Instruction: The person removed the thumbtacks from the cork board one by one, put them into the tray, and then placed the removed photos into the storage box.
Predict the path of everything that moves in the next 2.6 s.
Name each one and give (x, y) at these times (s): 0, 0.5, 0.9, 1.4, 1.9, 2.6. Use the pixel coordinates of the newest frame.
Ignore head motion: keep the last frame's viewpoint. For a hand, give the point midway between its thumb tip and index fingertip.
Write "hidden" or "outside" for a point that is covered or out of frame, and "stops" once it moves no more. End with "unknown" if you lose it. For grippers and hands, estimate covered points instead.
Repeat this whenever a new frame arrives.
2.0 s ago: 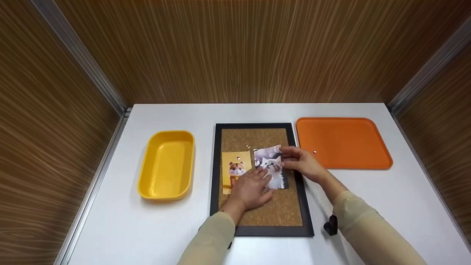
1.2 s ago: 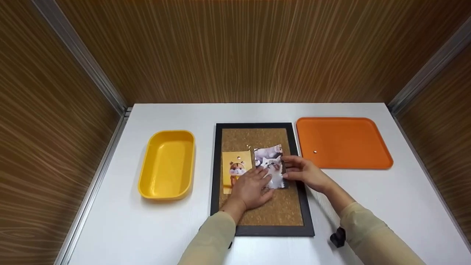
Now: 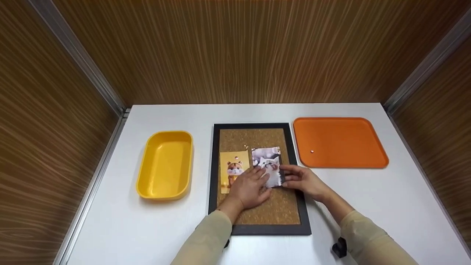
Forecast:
kitten photo: (266, 167) (267, 167) (268, 167) (269, 165) (269, 161) (264, 155)
left hand: (274, 180) (275, 179) (275, 179) (265, 179) (244, 171) (206, 162)
right hand: (284, 174) (285, 174) (285, 174) (286, 173) (287, 169) (282, 164)

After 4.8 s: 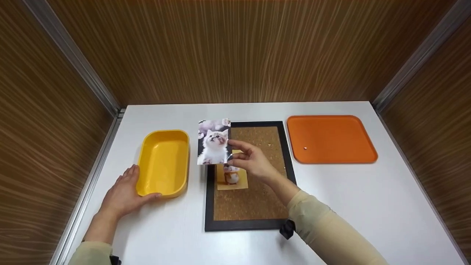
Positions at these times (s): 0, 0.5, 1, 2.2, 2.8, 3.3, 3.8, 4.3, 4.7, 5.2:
kitten photo: (214, 142) (199, 139) (187, 139) (166, 149) (164, 153) (163, 156) (160, 160) stops
right hand: (232, 151) (218, 148) (205, 148) (182, 156) (177, 159) (175, 162) (171, 164) stops

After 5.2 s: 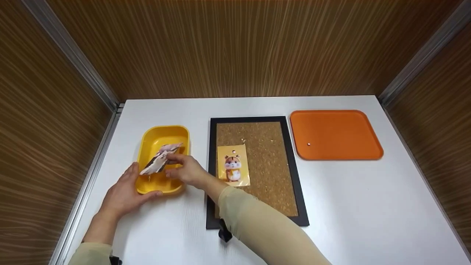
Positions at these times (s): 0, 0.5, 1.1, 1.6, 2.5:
left hand: (153, 174) (152, 174) (152, 174) (152, 174) (200, 164)
right hand: (169, 163) (170, 161) (180, 149) (204, 134) (244, 126)

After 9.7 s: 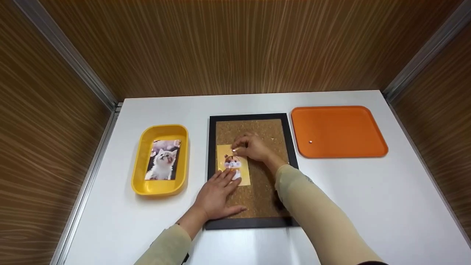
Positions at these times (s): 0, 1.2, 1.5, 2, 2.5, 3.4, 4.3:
metal thumbtack: (234, 150) (234, 150) (234, 150) (234, 150) (235, 150) (236, 147) (245, 139)
right hand: (237, 148) (238, 149) (238, 149) (238, 150) (239, 148) (240, 145) (250, 137)

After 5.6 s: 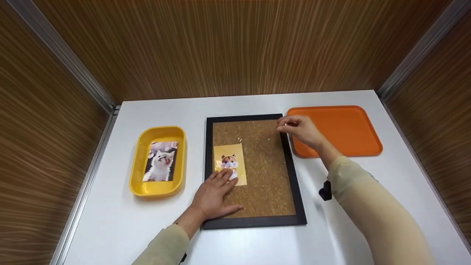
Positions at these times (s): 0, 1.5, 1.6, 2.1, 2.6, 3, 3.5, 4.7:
metal thumbtack: (278, 127) (314, 134) (315, 134) (318, 138) (317, 140) stops
right hand: (282, 125) (317, 132) (319, 132) (324, 135) (321, 137) stops

